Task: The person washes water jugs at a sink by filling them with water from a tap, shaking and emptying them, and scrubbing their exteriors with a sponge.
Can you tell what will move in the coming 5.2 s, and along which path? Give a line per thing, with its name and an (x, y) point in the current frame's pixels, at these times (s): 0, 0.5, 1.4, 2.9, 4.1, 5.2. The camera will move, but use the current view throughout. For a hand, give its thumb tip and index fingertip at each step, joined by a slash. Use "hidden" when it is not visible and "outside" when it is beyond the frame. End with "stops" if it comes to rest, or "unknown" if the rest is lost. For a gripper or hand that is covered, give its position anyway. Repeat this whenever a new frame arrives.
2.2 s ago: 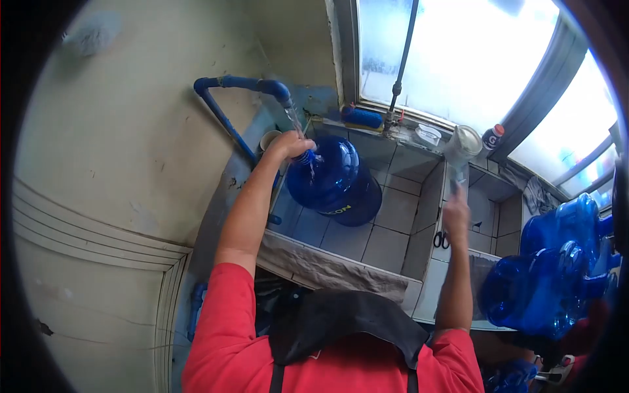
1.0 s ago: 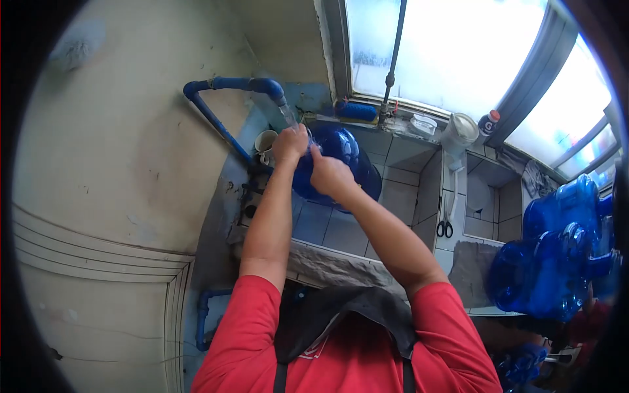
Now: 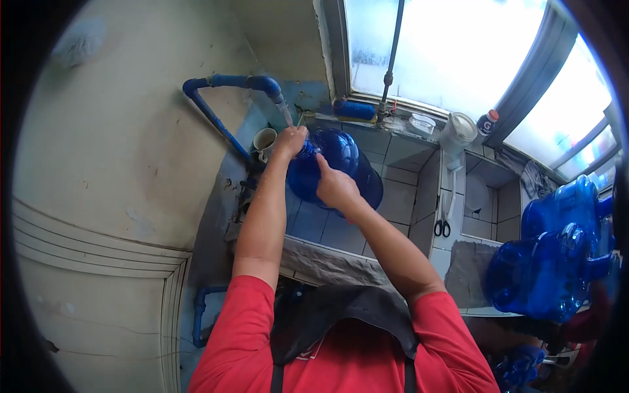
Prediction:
large blue water jug: (335, 170) (339, 167) (327, 193) (344, 177) (337, 168) (338, 197)
knife with pink handle: (323, 180) (322, 183) (333, 161) hidden (313, 150) (369, 186)
left hand: (299, 131)/(299, 136) (301, 130)/(300, 137) (310, 136)/(309, 137) (308, 163)/(303, 163) (300, 129)/(293, 131) (330, 155)/(324, 153)
right hand: (325, 182)/(322, 154) (314, 173)/(313, 152) (315, 150)/(318, 149) (346, 168)/(361, 148) (315, 175)/(313, 150) (353, 163)/(354, 147)

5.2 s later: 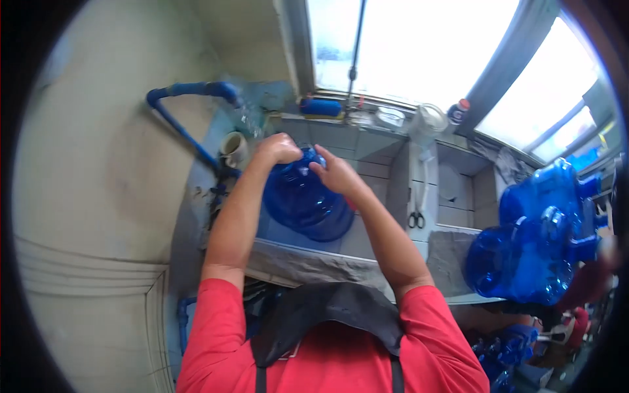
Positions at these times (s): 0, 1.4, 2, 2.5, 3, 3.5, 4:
large blue water jug: (307, 197) (288, 193) (289, 193) (301, 185) (302, 163) (298, 166) (291, 181)
knife with pink handle: (337, 184) (434, 218) stops
yellow-green sponge: hidden hidden hidden hidden (434, 120) (441, 105) hidden
left hand: (296, 155)/(291, 153) (271, 341)/(267, 339) (269, 333)/(266, 335) (296, 187)/(271, 167) (298, 154)/(280, 136) (298, 159)/(277, 135) (295, 159)/(279, 137)
right hand: (319, 162)/(320, 145) (253, 144)/(256, 138) (262, 139)/(268, 136) (312, 127)/(323, 130) (425, 118)/(433, 120) (447, 97)/(449, 92) (274, 145)/(273, 128)

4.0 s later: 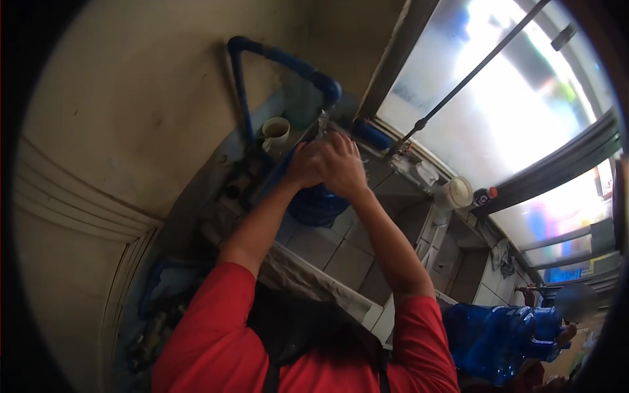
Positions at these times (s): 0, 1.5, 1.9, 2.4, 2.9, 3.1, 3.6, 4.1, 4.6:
large blue water jug: (318, 193) (333, 183) (342, 203) (373, 229) (353, 191) (354, 195) (350, 219) (343, 221) (345, 195)
yellow-green sponge: hidden (320, 205) (359, 189) (380, 203) (361, 212) (376, 212) (366, 207) (366, 221) hidden
blue jug cap: hidden (339, 147) hidden hidden hidden (307, 153) (306, 169) (318, 166) (265, 131)
left hand: (332, 174)/(326, 146) (356, 149)/(346, 144) (367, 168)/(364, 164) (368, 222)/(369, 216) (324, 144)/(316, 143) (320, 153)/(313, 152) (323, 169)/(319, 166) (334, 172)/(330, 169) (288, 124)/(285, 122)
right hand: (329, 156)/(336, 140) (315, 205)/(331, 185) (359, 185)/(373, 175) (383, 201)/(386, 189) (372, 209)/(382, 199) (377, 210)/(384, 205) (376, 206)/(374, 199) (377, 215)/(372, 208) (395, 222)/(377, 214)

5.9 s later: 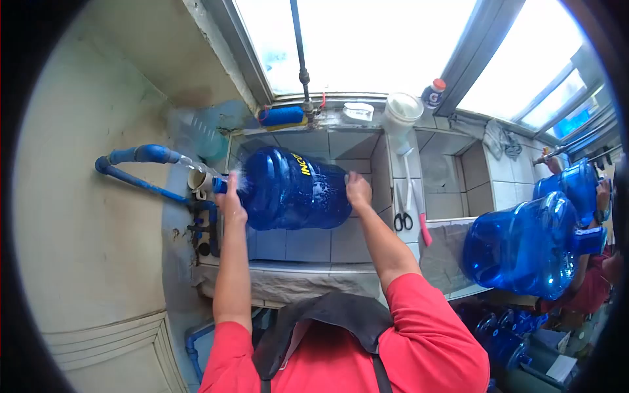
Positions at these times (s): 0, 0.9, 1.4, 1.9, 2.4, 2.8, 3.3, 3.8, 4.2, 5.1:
large blue water jug: (293, 190) (257, 213) (253, 215) (255, 217) (265, 215) (268, 211) (269, 204) (266, 202) (273, 200) (265, 199)
left hand: (233, 173)/(229, 173) (235, 163)/(225, 157) (222, 158)/(214, 143) (244, 185)/(243, 168) (258, 159)/(249, 169) (254, 154)/(248, 166) (226, 161)/(225, 175) (231, 149)/(230, 163) (230, 145)/(231, 159) (250, 178)/(244, 166)
right hand: (353, 169)/(353, 173) (199, 186)/(206, 183) (212, 141)/(209, 138) (228, 201)/(243, 159) (235, 210)/(239, 166) (236, 204)/(238, 169) (228, 210)/(225, 184) (230, 205)/(229, 177) (237, 189)/(244, 163) (316, 201)/(317, 184)

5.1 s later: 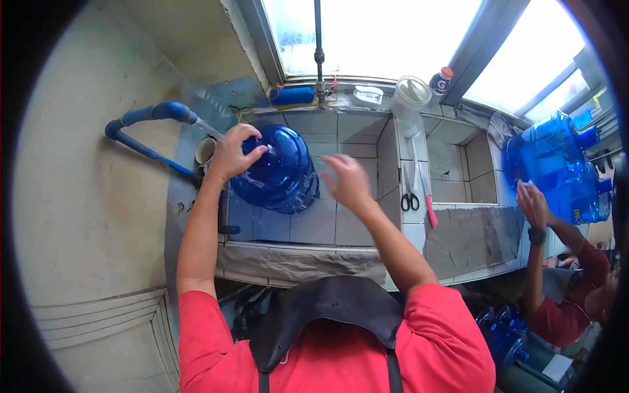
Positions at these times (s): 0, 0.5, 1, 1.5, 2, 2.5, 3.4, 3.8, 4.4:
large blue water jug: (276, 170) (275, 162) (267, 171) (262, 175) (265, 170) (293, 170) (308, 190) (309, 171) (321, 148)
knife with pink handle: (428, 196) (428, 192) (423, 178) stops
left hand: (262, 148)/(257, 137) (252, 135)/(241, 131) (250, 139)/(238, 135) (249, 141)/(236, 135) (250, 138)/(238, 132) (272, 150)/(262, 137) (177, 166)/(183, 165) (178, 189)/(186, 181) (250, 177)/(262, 174)
right hand: (327, 174)/(328, 158) (428, 208)/(431, 202) (386, 193)/(391, 186) (359, 224)/(363, 222) (358, 227)/(363, 225) (355, 212)/(354, 215) (388, 173)/(365, 174) (396, 174)/(391, 151) (359, 194)/(399, 91)

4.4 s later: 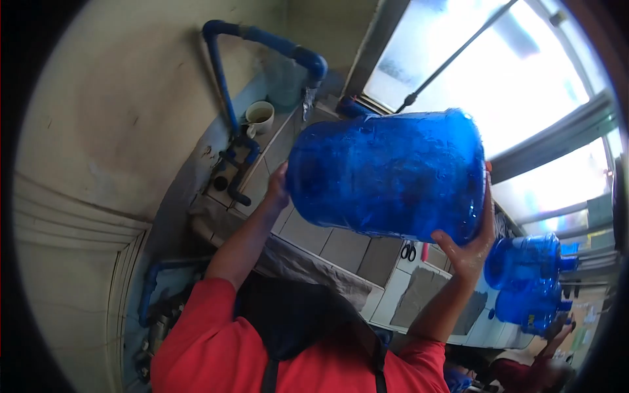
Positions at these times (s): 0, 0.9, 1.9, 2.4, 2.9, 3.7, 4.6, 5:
large blue water jug: (387, 177) (401, 171) (316, 173) (317, 162) (317, 166) (317, 161) (321, 159) (354, 183)
left hand: (289, 161)/(299, 164) (302, 127)/(312, 131) (322, 141)/(318, 126) (321, 130)/(314, 119) (325, 135)/(314, 124) (322, 133)/(316, 117) (322, 132)/(313, 117) (358, 178)/(359, 157)
right hand: (437, 234)/(482, 177) (463, 214)/(489, 193) (304, 82)/(297, 100) (354, 248)/(356, 251) (357, 251)/(358, 255) (354, 255)/(355, 258) (353, 255)/(370, 239) (378, 237)/(364, 235)

